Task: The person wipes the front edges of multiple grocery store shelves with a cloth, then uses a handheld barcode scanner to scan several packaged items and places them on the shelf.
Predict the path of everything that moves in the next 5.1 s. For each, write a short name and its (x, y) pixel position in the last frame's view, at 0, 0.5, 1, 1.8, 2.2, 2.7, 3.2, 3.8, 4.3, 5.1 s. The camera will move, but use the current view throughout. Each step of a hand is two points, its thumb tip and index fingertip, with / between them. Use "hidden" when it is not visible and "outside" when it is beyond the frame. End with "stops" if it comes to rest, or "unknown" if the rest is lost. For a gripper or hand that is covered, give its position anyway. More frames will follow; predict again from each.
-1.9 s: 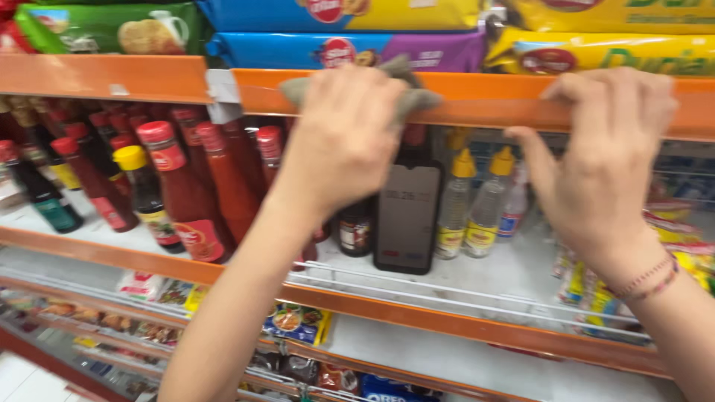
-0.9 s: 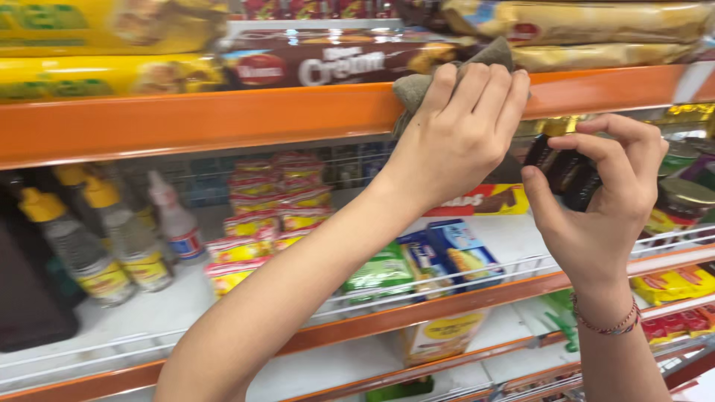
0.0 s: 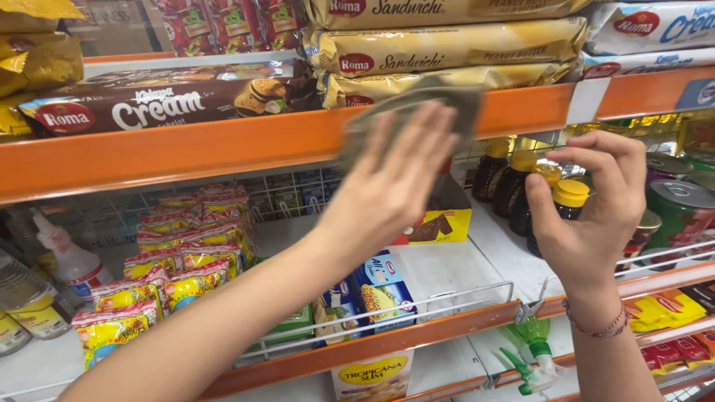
olive green cloth: (416, 121) (521, 104) (303, 141) (345, 331) (478, 295) (387, 329) outside outside outside outside
left hand: (409, 181)/(446, 128) (535, 152)/(573, 102) (315, 173)/(356, 130) (362, 368)/(376, 333) (477, 340)/(486, 300) (383, 365)/(409, 330) outside outside outside outside
right hand: (535, 175)/(554, 163) (530, 169)/(566, 152) (510, 211)/(532, 191) (516, 298)/(529, 284) (537, 314)/(551, 302) (449, 347)/(458, 336) outside outside outside outside

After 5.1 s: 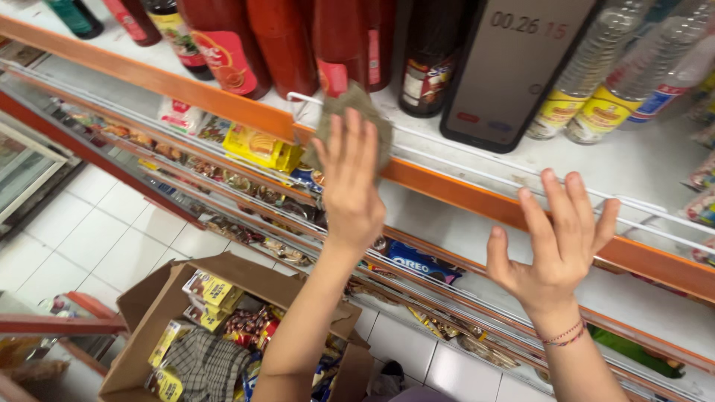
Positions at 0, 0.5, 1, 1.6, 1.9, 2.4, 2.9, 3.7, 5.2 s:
olive green cloth: (353, 134) (700, 261) (407, 183) (335, 152) (417, 186) (471, 218) (353, 183) outside outside
left hand: (363, 172)/(367, 123) (682, 305)/outside (411, 205)/(431, 178) (352, 184)/(345, 142) (428, 224)/(451, 199) (463, 262)/(491, 234) (369, 212)/(384, 187) outside outside
right hand: (502, 223)/(522, 192) (709, 329)/outside (545, 265)/(554, 245) (509, 228)/(503, 212) (497, 237)/(490, 228) (510, 243)/(504, 238) (510, 237)/(502, 238) outside outside

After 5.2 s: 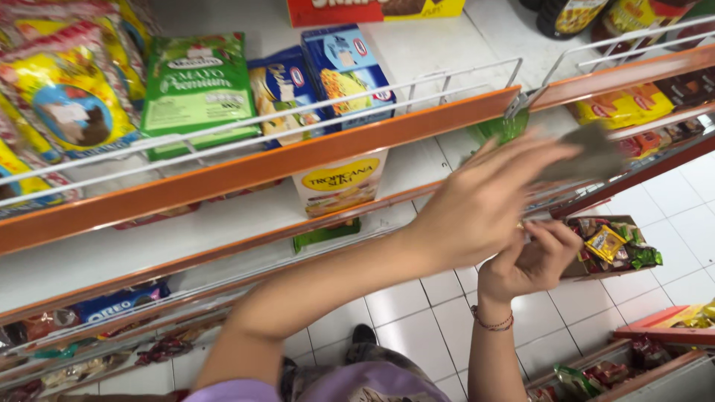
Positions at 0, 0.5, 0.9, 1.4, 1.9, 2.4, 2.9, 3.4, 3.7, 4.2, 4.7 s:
olive green cloth: (575, 159) (324, 243) (353, 221) (395, 200) (189, 273) outside outside (47, 323) outside outside outside
left hand: (505, 197)/(541, 163) (328, 260)/(338, 243) (361, 229)/(368, 209) (403, 210)/(424, 186) (223, 268)/(190, 264) outside outside (73, 340)/(62, 314) outside (15, 371)/(11, 347) outside
right hand: (518, 228)/(526, 226) (450, 223)/(451, 218) (445, 227)/(444, 221) (426, 235)/(424, 228) (300, 277)/(296, 273) (187, 325)/(179, 324) (80, 345)/(60, 329) (102, 346)/(84, 322) (111, 343)/(85, 325) (113, 345)/(89, 325) (94, 344)/(68, 325)

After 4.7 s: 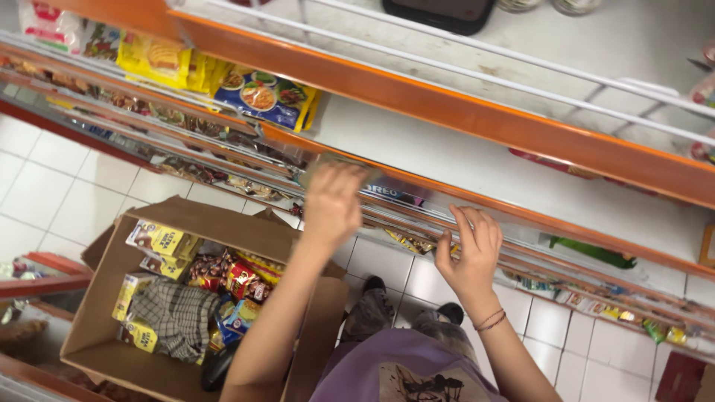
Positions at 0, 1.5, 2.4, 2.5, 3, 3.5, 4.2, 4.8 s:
olive green cloth: (335, 173) outside outside (689, 332) (430, 316) (291, 321) (289, 337) (289, 337)
grey checkered cloth: (175, 318) (175, 318) (175, 318) (175, 318) (175, 318) (208, 309) (240, 297) (374, 299)
left hand: (353, 194)/(362, 171) outside outside (689, 337)/(694, 305) (369, 351)/(367, 337) (239, 307)/(200, 312) (234, 330)/(228, 310) (337, 361)/(324, 332)
right hand: (449, 234)/(453, 208) outside outside (696, 331)/(700, 303) (432, 305)/(424, 287) (282, 315)/(279, 294) (263, 305)/(252, 288) (392, 271)/(380, 262)

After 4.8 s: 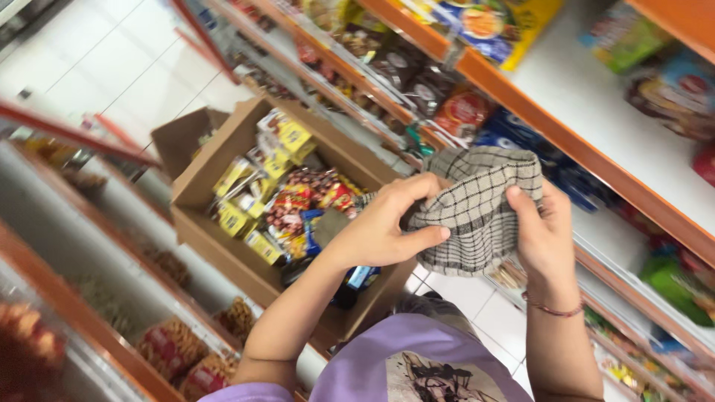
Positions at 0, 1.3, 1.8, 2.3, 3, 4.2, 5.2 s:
grey checkered cloth: (475, 210) (667, 342) outside hidden hidden hidden hidden
left hand: (446, 233)/(443, 202) (634, 308)/(650, 306) outside unknown
right hand: (509, 190)/(497, 179) outside outside unknown

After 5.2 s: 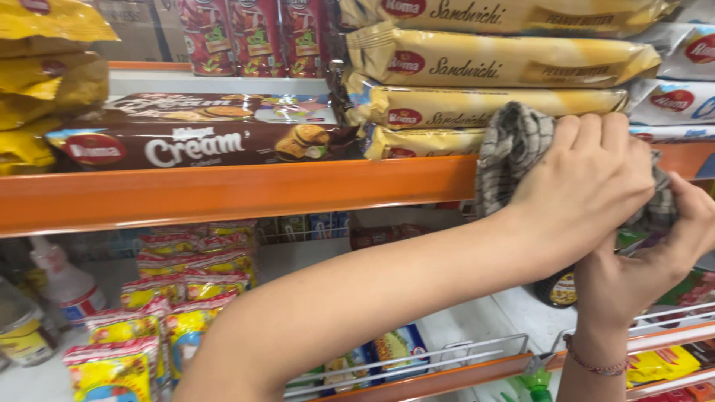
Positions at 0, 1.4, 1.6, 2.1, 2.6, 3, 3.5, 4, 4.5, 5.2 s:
grey checkered cloth: (559, 168) (168, 205) (136, 205) outside outside outside outside outside hidden outside
left hand: (621, 177)/(614, 157) (193, 215)/(188, 147) (172, 216)/(172, 151) outside outside outside outside outside outside outside
right hand: (601, 209)/(659, 189) (297, 236)/(300, 167) (209, 256)/(197, 178) (43, 263)/outside (175, 216)/(161, 199) (177, 207)/(169, 200) (156, 233)/(128, 206) outside outside outside

